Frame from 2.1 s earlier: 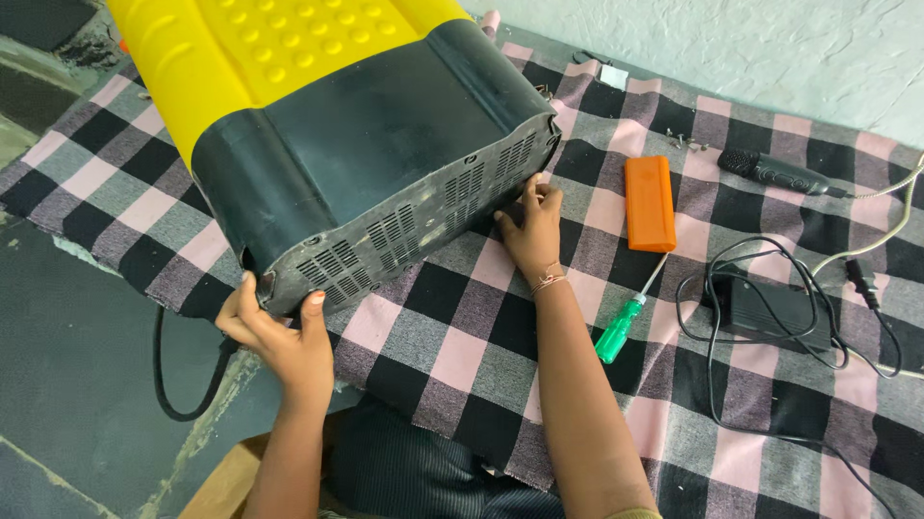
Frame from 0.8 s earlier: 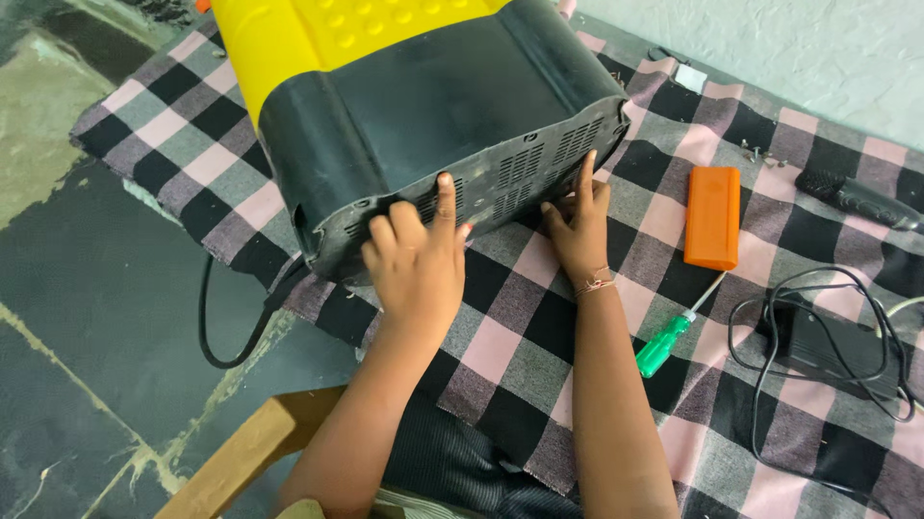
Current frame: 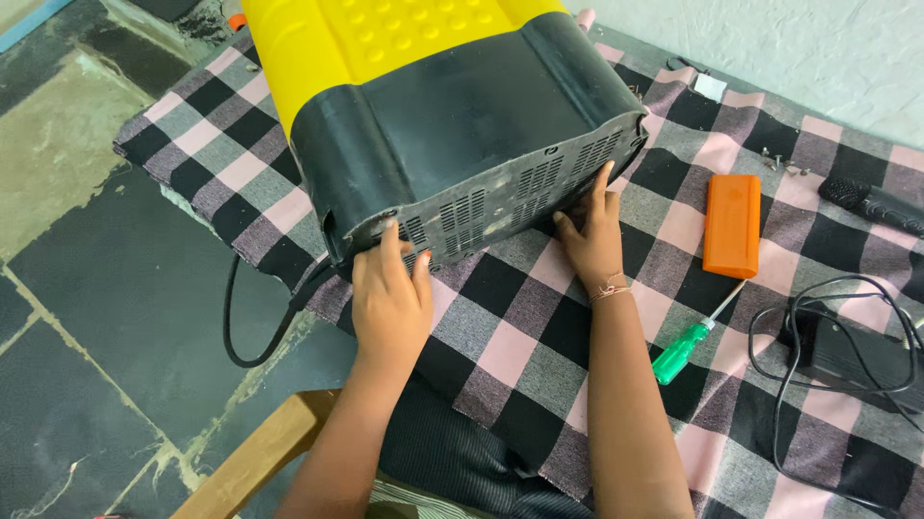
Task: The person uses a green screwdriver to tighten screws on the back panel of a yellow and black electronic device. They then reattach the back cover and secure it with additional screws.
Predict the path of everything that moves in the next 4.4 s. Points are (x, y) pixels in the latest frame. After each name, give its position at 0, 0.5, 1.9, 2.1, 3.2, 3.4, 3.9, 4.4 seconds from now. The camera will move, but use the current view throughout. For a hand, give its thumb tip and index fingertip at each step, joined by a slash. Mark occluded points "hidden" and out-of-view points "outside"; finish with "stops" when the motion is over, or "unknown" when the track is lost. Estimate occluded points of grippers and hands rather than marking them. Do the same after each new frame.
dusty black vented cover panel: (495, 199) (496, 198) (486, 206) (485, 205) (500, 204) (494, 212) (490, 220) (494, 214)
left hand: (425, 254)/(391, 219) (413, 258)/(398, 212) (389, 261)/(341, 229) (398, 259)/(370, 232) (387, 267)/(397, 230) (394, 289)/(330, 254) (432, 307)/(353, 280) (409, 311)/(353, 282)
right hand: (559, 218)/(614, 160) (560, 218)/(614, 161) (542, 191)/(548, 149) (545, 187)/(553, 151) (585, 182)/(613, 141) (580, 185)/(659, 138) (585, 202)/(641, 156) (582, 212)/(624, 174)

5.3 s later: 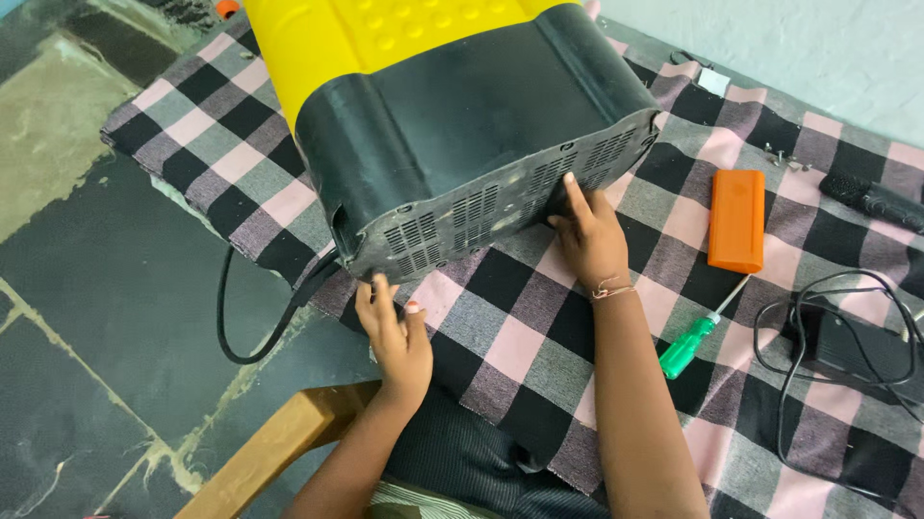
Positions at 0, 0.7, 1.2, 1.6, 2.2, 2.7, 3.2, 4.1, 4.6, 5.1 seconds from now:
left hand: (413, 304)/(377, 271) (399, 314)/(361, 282) (406, 311)/(390, 282) (392, 284)/(362, 282) (390, 277)/(364, 272) (396, 271)/(367, 268) (398, 269)/(359, 269) (378, 268)/(357, 272) (381, 272)/(363, 277) (440, 310)/(429, 273)
right hand: (552, 220)/(564, 170) (607, 194)/(651, 156) (586, 210)/(589, 196) (589, 213)/(588, 190) (584, 204)/(586, 185) (586, 207)/(592, 186) (586, 204)/(592, 183) (546, 217)/(590, 202) (467, 243)/(499, 244) (463, 241)/(497, 247)

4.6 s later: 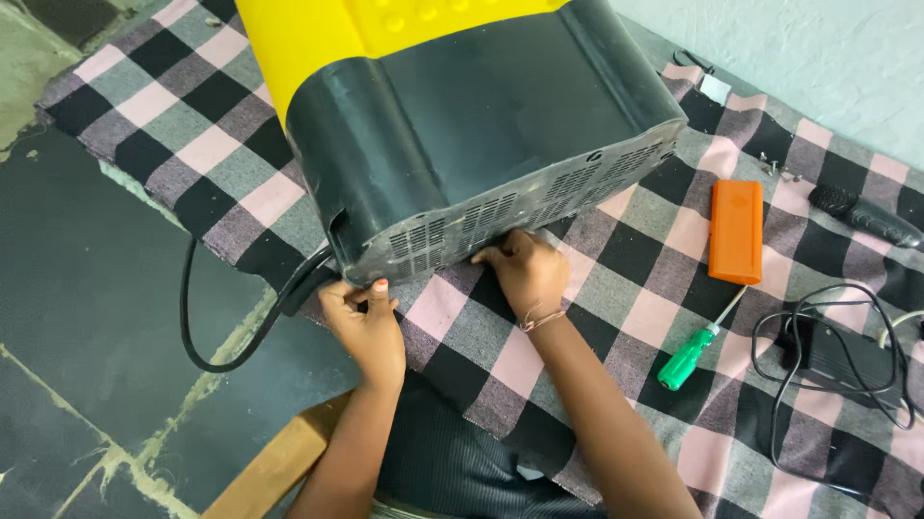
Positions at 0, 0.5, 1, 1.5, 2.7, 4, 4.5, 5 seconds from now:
dusty black vented cover panel: (513, 206) (512, 211) (504, 207) (510, 205) (497, 214) (482, 224) stops
left hand: (384, 280)/(362, 284) (445, 323)/(437, 284) (449, 298)/(434, 260) (444, 306)/(434, 266) (451, 308)/(438, 269) (451, 316)/(437, 277) stops
right hand: (476, 251)/(510, 255) (471, 248)/(507, 257) (470, 251)/(502, 259) (476, 246)/(504, 251) (490, 276)/(476, 255) (603, 230)/(634, 197) (610, 213)/(658, 160) (623, 219)/(655, 159)

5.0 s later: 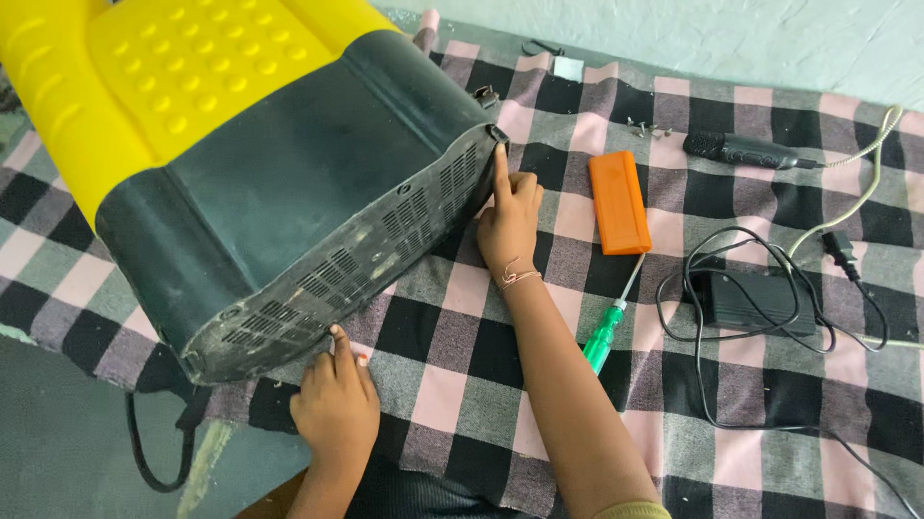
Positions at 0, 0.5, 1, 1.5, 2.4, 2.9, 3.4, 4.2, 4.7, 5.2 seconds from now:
dusty black vented cover panel: (354, 259) (358, 252) (368, 249) (377, 246) (379, 242) (378, 248) (385, 259) (390, 237) stops
left hand: (359, 364)/(334, 331) (362, 358)/(352, 326) (267, 337)/(196, 320) (262, 376)/(200, 356) (270, 387)/(227, 359) (353, 316)/(340, 276) (322, 300)/(335, 281) (608, 369)/(613, 327) (599, 337)/(607, 317) (622, 327)/(604, 321)
right hand: (503, 210)/(500, 147) (503, 201)/(505, 159) (495, 206)/(497, 169) (492, 204)/(497, 174) (492, 203)/(500, 177) (481, 220)/(477, 205) (450, 285)/(457, 265) (626, 424)/(631, 392) (629, 421)/(633, 397) (660, 157)/(656, 144)

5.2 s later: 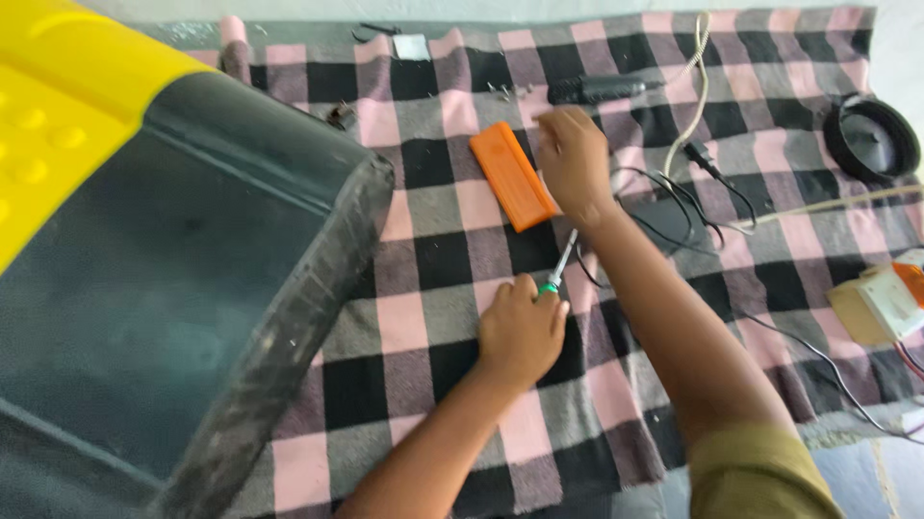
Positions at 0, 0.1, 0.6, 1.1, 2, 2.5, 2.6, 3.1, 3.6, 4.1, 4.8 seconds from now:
bunch of small silver screws: (507, 92) (507, 92) (514, 97) (522, 108) (514, 95) (515, 106) (517, 106) (530, 121) (510, 124) (540, 125) (528, 122)
right hand: (548, 133)/(541, 121) (520, 105)/(507, 84) (517, 96)/(512, 92) (522, 106)/(520, 104) (520, 98)/(522, 94) (517, 107)/(522, 106) (520, 107)/(527, 111) (542, 107)/(542, 108) (508, 125)/(525, 123) (555, 85)/(556, 104) (528, 125)/(534, 119)

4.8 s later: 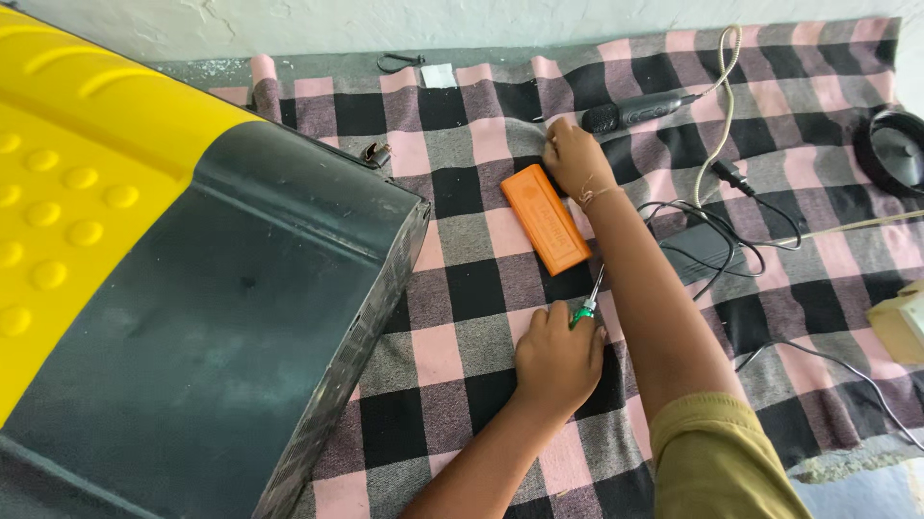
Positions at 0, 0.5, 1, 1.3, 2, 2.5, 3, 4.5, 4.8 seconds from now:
green-handled screwdriver: (585, 313) (586, 315) (586, 310) (586, 314) (584, 361) stops
bunch of small silver screws: (552, 137) (569, 111) (565, 113) (601, 267) (583, 282) (596, 275) (594, 288) (472, 379) (478, 377)
left hand: (603, 332)/(587, 335) (602, 335)/(583, 337) (602, 330)/(585, 334) (599, 336)/(588, 328) (483, 318)/(464, 285) (508, 359)/(487, 331) (439, 475)/(389, 434) (410, 489)/(386, 461) (442, 476)/(423, 453)
right hand: (549, 138)/(555, 131) (580, 96)/(574, 93) (560, 105)/(558, 111) (613, 239)/(600, 253) (574, 283)/(574, 281) (586, 280)/(584, 279) (572, 293)/(574, 291) (469, 402)/(464, 395) (546, 369)/(534, 361)

